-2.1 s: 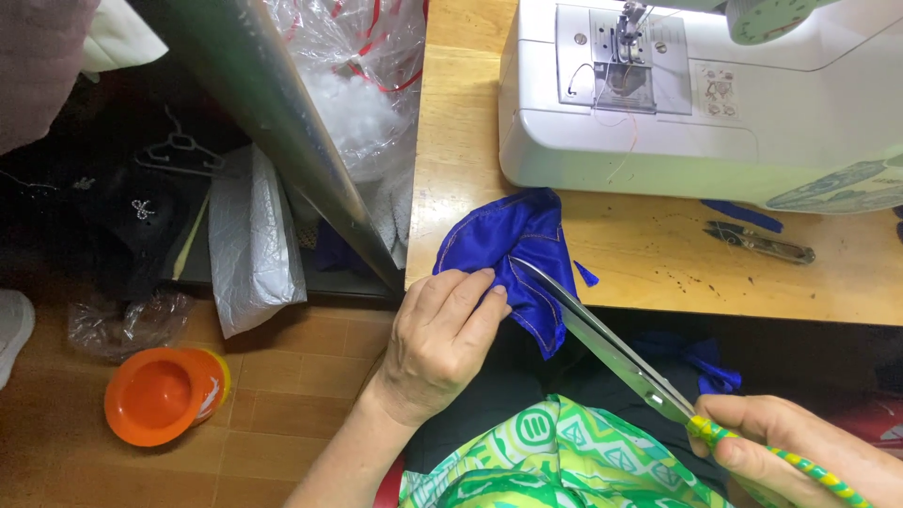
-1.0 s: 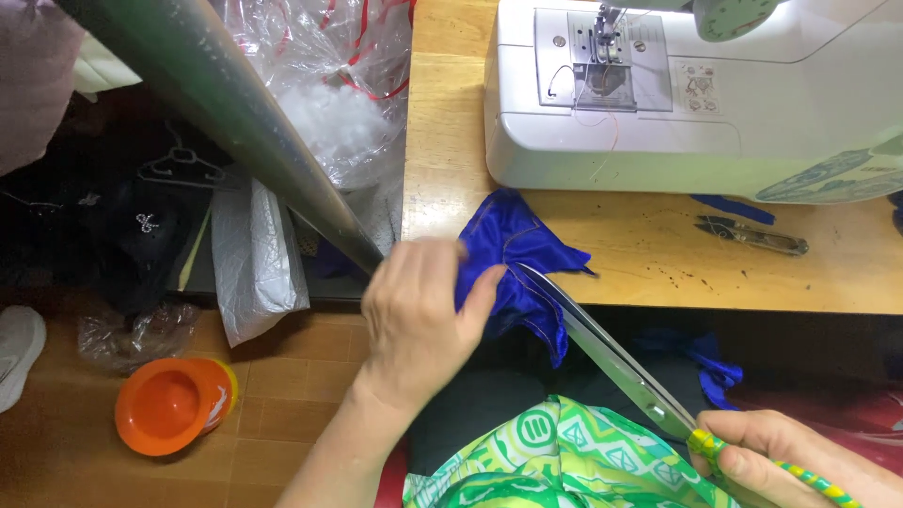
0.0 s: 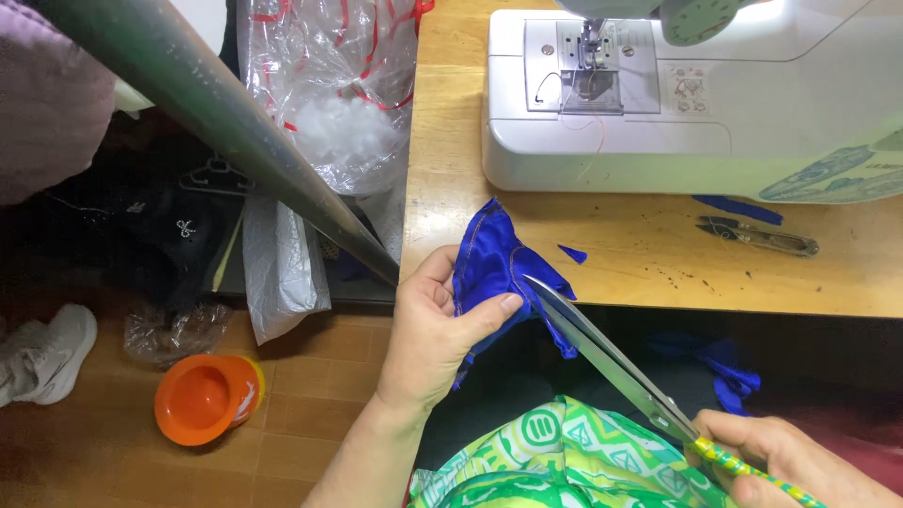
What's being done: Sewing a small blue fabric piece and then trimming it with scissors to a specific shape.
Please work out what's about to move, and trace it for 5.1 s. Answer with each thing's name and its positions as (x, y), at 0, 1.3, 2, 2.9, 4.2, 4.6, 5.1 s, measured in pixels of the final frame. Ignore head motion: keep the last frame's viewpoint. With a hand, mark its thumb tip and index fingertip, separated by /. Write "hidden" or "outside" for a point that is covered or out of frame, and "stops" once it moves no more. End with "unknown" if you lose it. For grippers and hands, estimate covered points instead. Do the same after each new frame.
blue stitched satin fabric piece: (497, 275) (512, 286) (523, 289) (553, 295) (565, 283) (559, 285) (560, 293)
large scissors with green-yellow handles: (666, 415) (656, 426) (658, 425) (667, 427) (654, 409) (649, 410) (643, 404)
left hand: (519, 298)/(500, 260) (518, 299)/(517, 269) (526, 305)/(526, 274) (526, 287)/(541, 266) (525, 270)/(527, 249) (518, 272)/(523, 254) (524, 283)/(525, 265)
right hand: (719, 468)/(681, 484) (718, 481)/(669, 494) (718, 490)/(678, 491) (723, 490)/(682, 490) (700, 480)/(659, 476) (736, 487)/(646, 477) (717, 479)/(645, 473)

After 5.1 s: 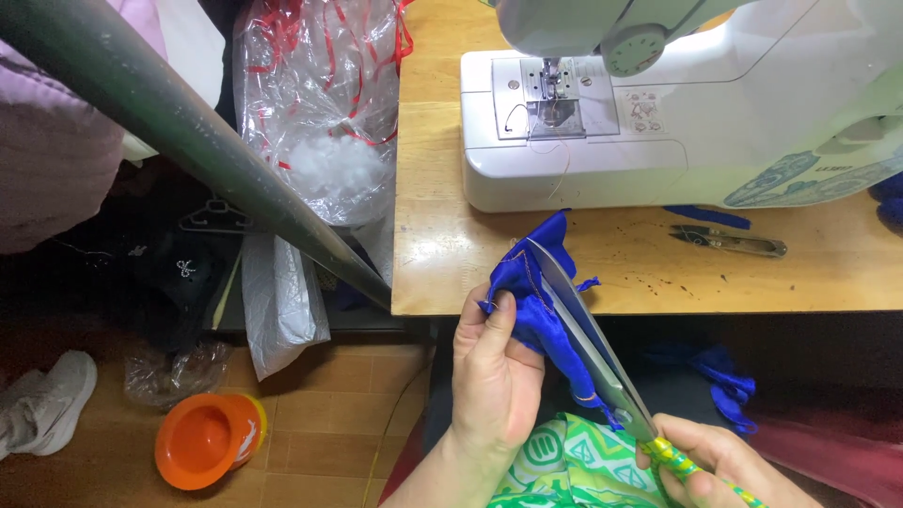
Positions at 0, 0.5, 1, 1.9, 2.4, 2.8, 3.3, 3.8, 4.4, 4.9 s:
blue stitched satin fabric piece: (536, 303) (532, 307) (534, 309) (482, 336) (518, 348) (525, 362) (522, 365) stops
large scissors with green-yellow handles: (628, 408) (613, 408) (613, 411) (648, 419) (651, 398) (644, 422) (641, 420) (645, 423) (651, 419) (654, 418)
left hand: (503, 296)/(503, 279) (498, 302)/(502, 284) (504, 302)/(510, 280) (461, 290)/(488, 294) (493, 316)/(507, 320) (510, 316)/(517, 325) (510, 324)/(513, 337) (501, 320)/(510, 337) (493, 315)/(499, 339) (496, 316)/(497, 347)
right hand: (698, 474)/(637, 477) (681, 471)/(616, 476) (680, 467)/(596, 466) outside/(679, 423) (712, 484)/(659, 401) (698, 499)/(638, 468) (684, 495)/(645, 474) (687, 489)/(650, 482) (690, 504)/(674, 463) (694, 507)/(674, 456)

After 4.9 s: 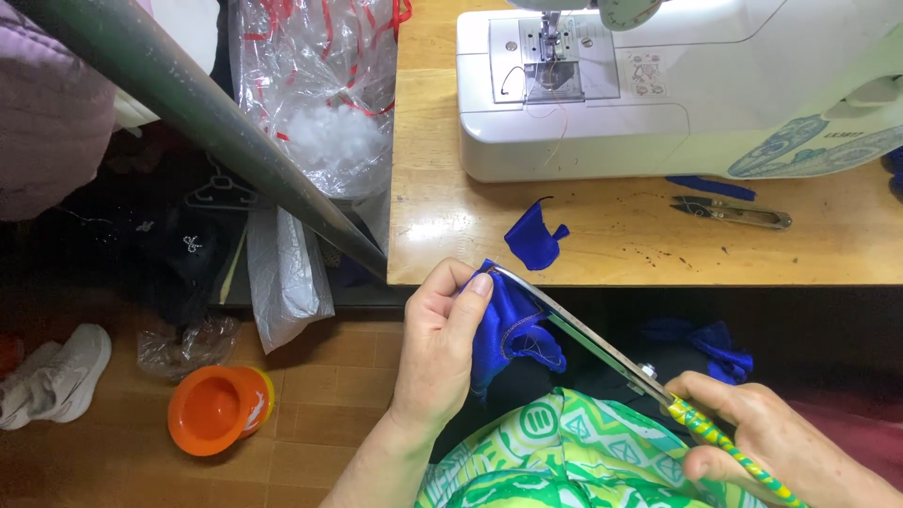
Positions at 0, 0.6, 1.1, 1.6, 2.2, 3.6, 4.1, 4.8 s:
blue stitched satin fabric piece: (508, 326) (510, 327) (517, 328) (519, 319) (543, 316) (722, 357) (695, 290) (654, 326)
large scissors with green-yellow handles: (646, 384) (648, 390) (647, 388) (652, 389) (740, 391) outside outside (796, 467)
left hand: (485, 275)/(487, 306) (486, 278)/(490, 303) (492, 280)/(493, 306) (490, 275)/(501, 287) (511, 284)/(526, 286) (713, 260)/(712, 259) (661, 229)/(680, 224) (686, 261)/(686, 276)
right hand: (681, 468)/(666, 422) (679, 464)/(674, 435) (677, 462)/(673, 434) (694, 454)/(683, 447) (785, 475)/(736, 422) outside unknown

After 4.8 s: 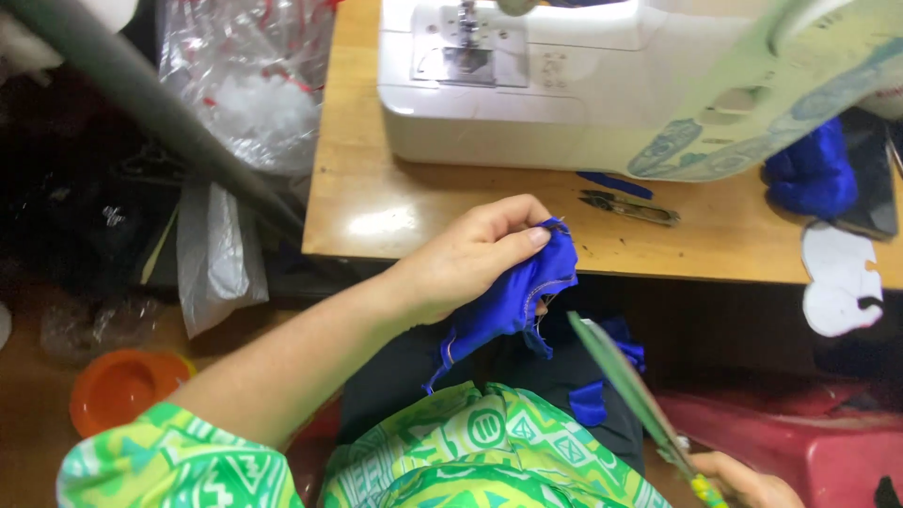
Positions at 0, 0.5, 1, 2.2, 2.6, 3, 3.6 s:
blue stitched satin fabric piece: (519, 294) (469, 290) (465, 296) (438, 279) (385, 263) (419, 262) (395, 245)
large scissors with green-yellow handles: (672, 449) (644, 398) (646, 391) (628, 395) (600, 376) (587, 370) (560, 345)
left hand: (548, 235)/(549, 249) (508, 221)/(506, 241) (504, 226)/(502, 245) (479, 206)/(476, 214) (440, 187)/(425, 204) (443, 193)/(434, 199) (389, 207)/(415, 205)
right hand: outside/(680, 469) (672, 469)/(655, 425) (659, 458)/(662, 419) (641, 456)/(639, 425) (631, 416)/(618, 428) (625, 401)/(607, 429) (604, 359)/(583, 410)

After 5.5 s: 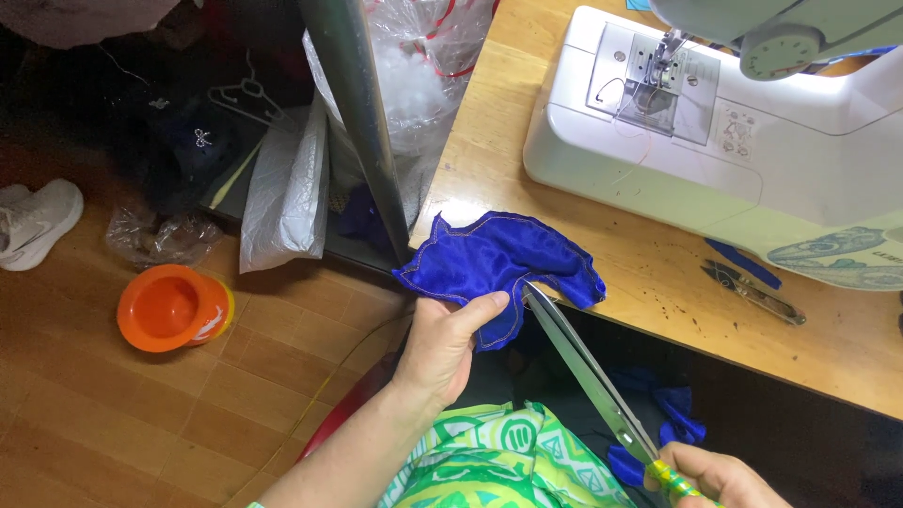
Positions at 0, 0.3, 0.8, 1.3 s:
right hand: (655, 488)/(642, 491) (661, 490)/(646, 493) (660, 502)/(642, 490) (665, 484)/(668, 498)

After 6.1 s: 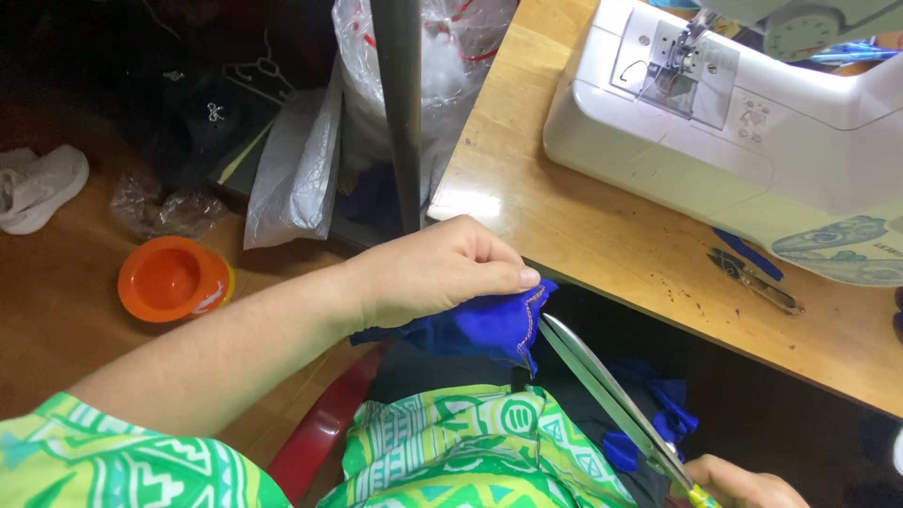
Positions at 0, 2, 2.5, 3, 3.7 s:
blue stitched satin fabric piece: (487, 322) (498, 232) (506, 191) (499, 188) (495, 185)
large scissors with green-yellow handles: (660, 454) hidden hidden (681, 412) (686, 401)
left hand: (541, 279)/(493, 313) (558, 226)/(545, 217) (560, 271)/(530, 246) (540, 232)/(543, 241) (537, 230)/(538, 240)

